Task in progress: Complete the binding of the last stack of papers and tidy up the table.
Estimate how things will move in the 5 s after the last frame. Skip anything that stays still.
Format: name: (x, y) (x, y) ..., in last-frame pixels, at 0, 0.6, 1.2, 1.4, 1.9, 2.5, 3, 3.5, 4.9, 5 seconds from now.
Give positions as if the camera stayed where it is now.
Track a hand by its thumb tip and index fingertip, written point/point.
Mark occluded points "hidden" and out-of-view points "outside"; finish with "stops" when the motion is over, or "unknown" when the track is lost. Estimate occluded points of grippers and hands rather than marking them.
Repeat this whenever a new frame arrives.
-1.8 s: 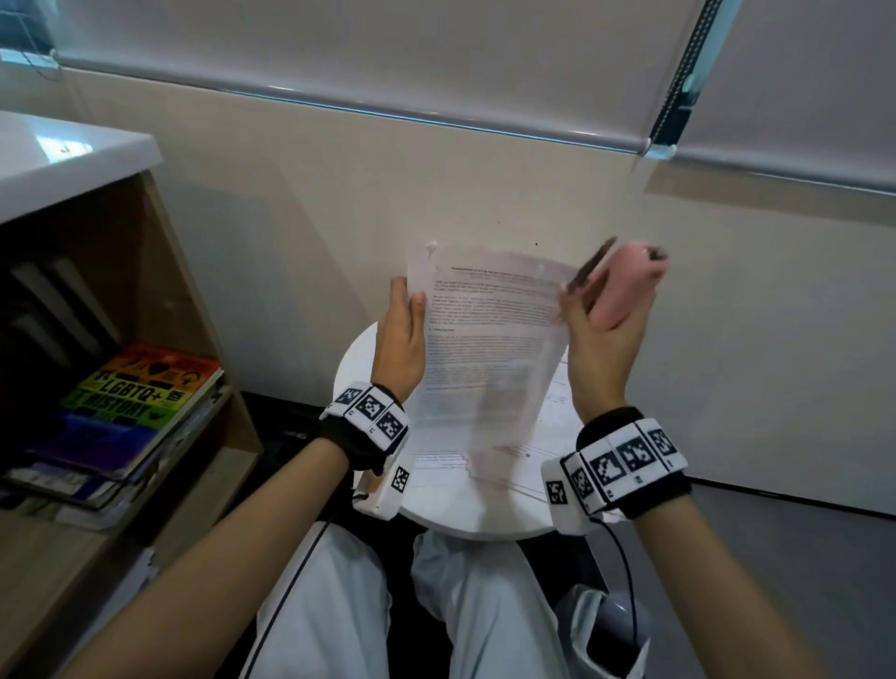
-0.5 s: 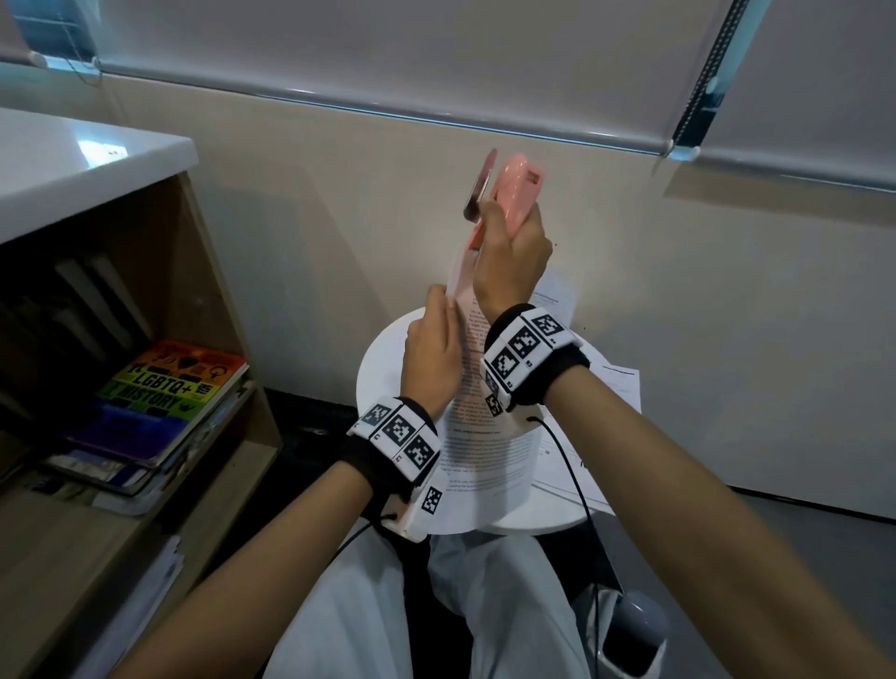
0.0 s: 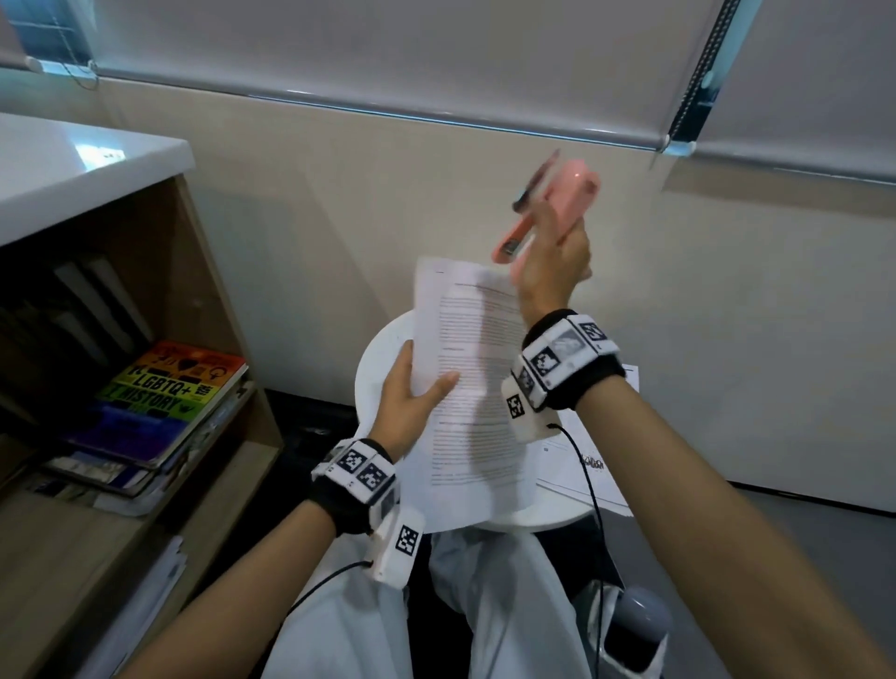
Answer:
pink stapler: (554, 207) (575, 425) (626, 410) (609, 402) (565, 446) (564, 451) (588, 428) (469, 418) (439, 402) (437, 400)
stack of printed sheets: (473, 392) (496, 426) (566, 408) stops
stack of printed sheets: (445, 402) (445, 402) (445, 402) (445, 402) (447, 398) (399, 400) (476, 463) (479, 505) (481, 516) (480, 516)
left hand: (456, 369)/(441, 339) (463, 394)/(450, 371) (436, 432)/(388, 413) (431, 434)/(386, 411) (421, 391)/(404, 394) (363, 426)/(345, 429) (424, 472)/(416, 440) (431, 454)/(418, 415) (436, 465)/(423, 410) (434, 466)/(422, 412)
right hand: (531, 196)/(530, 204) (565, 404)/(551, 413) (613, 407)/(623, 420) (586, 403)/(609, 410) (552, 434)/(558, 435) (549, 435)/(557, 436) (575, 413)/(575, 431) (455, 413)/(470, 407) (436, 407)/(448, 386) (435, 407)/(445, 384)

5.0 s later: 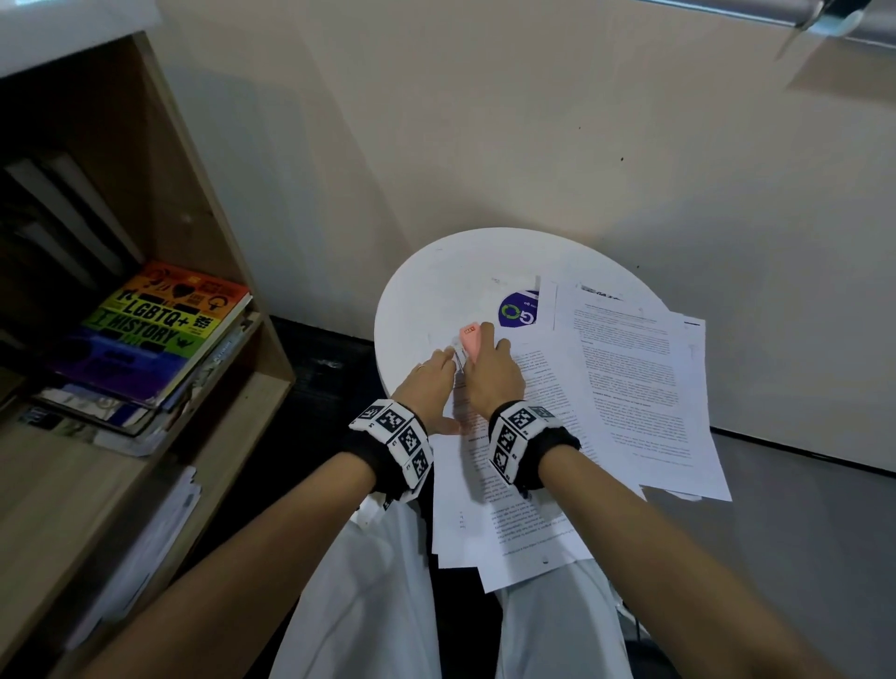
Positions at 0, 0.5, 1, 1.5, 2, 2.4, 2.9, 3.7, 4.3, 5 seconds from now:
pink stapler: (472, 351) (473, 340) (480, 329) (550, 352) (537, 341) (538, 338) (536, 330) (540, 317) (601, 356) outside
stack of printed sheets: (515, 483) (516, 481) (516, 479) (528, 467) (526, 469) (526, 468) (526, 469) (533, 469) (545, 459) (545, 459)
left hand: (466, 427)/(453, 363) (471, 429)/(458, 369) (470, 426)/(454, 358) (526, 389)/(510, 347) (523, 402)/(517, 347) (525, 400)/(517, 345) (525, 399)/(516, 349) (524, 398)/(517, 345) (576, 364)/(569, 361) (799, 565)/(808, 579)
right hand: (469, 360)/(482, 332) (466, 337)/(489, 328) (477, 334)/(496, 316) (540, 354)/(561, 347) (541, 354)/(550, 330) (537, 347)/(549, 326) (532, 336)/(552, 322) (537, 325)/(554, 309) (592, 364)/(607, 341) outside

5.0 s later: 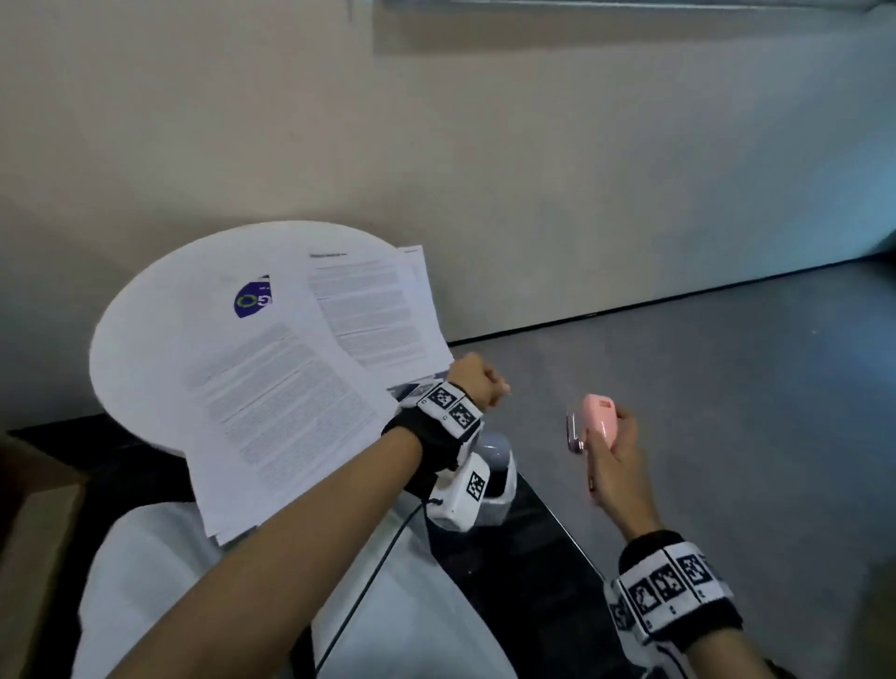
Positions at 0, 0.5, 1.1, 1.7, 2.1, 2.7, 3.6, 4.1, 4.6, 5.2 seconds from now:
pink stapler: (598, 434) (676, 553) (582, 440) (336, 340) (347, 335) (382, 339) (336, 331) (275, 234) (251, 223) (254, 216)
stack of printed sheets: (280, 413) (280, 413) (280, 413) (283, 415) (287, 412) (300, 411) (246, 387) (115, 272) (115, 246) (111, 273)
left hand: (502, 388)/(499, 393) (499, 446)/(500, 446) (526, 370)/(529, 388) (225, 407)/(161, 415) (226, 407)/(167, 400) (193, 448)/(163, 448) (169, 409)/(157, 386) (32, 274)/outside (15, 224)/outside outside
right hand: (590, 423)/(599, 412) (671, 544)/(681, 528) (540, 455)/(571, 457) (323, 369)/(343, 357) (337, 374)/(355, 351) (365, 370)/(385, 356) (304, 356)/(317, 348) (221, 263)/(242, 233) (204, 247)/(224, 227) (204, 243)/(223, 220)

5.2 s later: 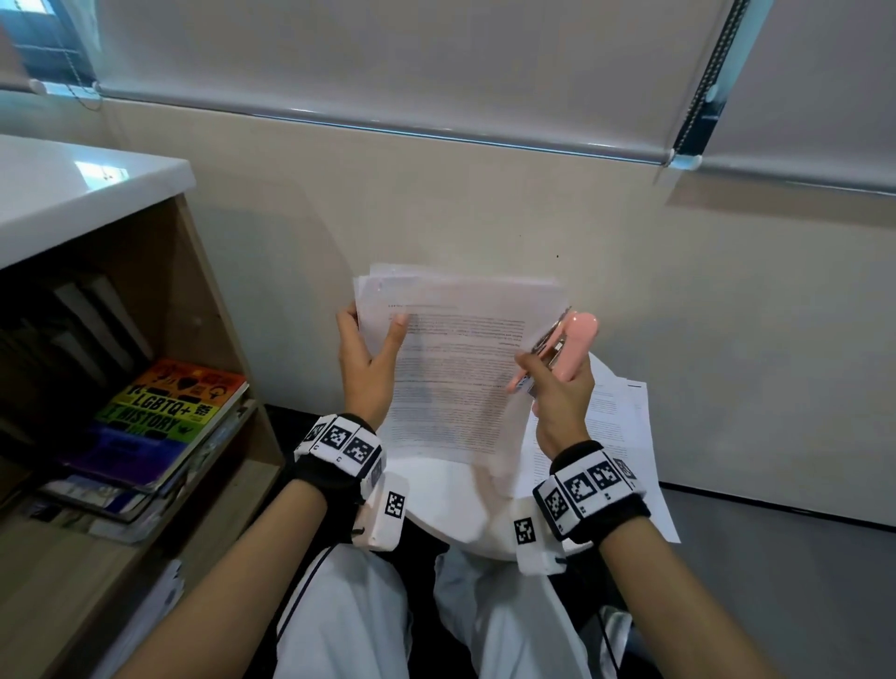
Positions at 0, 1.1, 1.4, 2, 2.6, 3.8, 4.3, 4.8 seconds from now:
pink stapler: (566, 349) (577, 356) (569, 334) (562, 335) (500, 210) (461, 235) (548, 398) (610, 450)
stack of printed sheets: (455, 367) (463, 379) (453, 349) (450, 356) (433, 355) (435, 429) (421, 394) (544, 439)
left hand: (401, 313)/(378, 307) (408, 316)/(381, 294) (392, 314)/(374, 300) (392, 306)/(390, 304) (379, 299)/(378, 311) (453, 360)/(428, 330) (404, 345)/(403, 304) (494, 440)/(468, 410)
right hand: (515, 356)/(539, 344) (525, 362)/(555, 349) (512, 337)/(544, 324) (510, 340)/(540, 327) (488, 193)/(497, 198) (456, 208)/(467, 218) (539, 343)/(514, 363) (596, 403)/(580, 420)

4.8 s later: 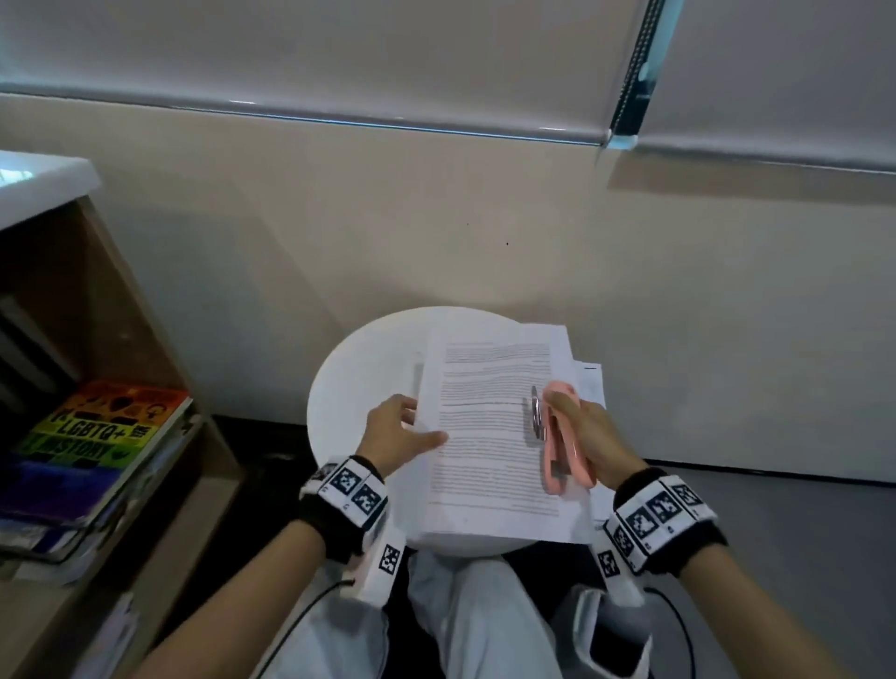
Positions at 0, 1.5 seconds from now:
pink stapler: (561, 437) (489, 428)
stack of printed sheets: (497, 431) (426, 421)
loose pile of printed documents: (589, 384) (490, 363)
left hand: (447, 437)/(420, 408) (394, 416)/(358, 379)
right hand: (545, 391)/(532, 409) (474, 387)/(494, 401)

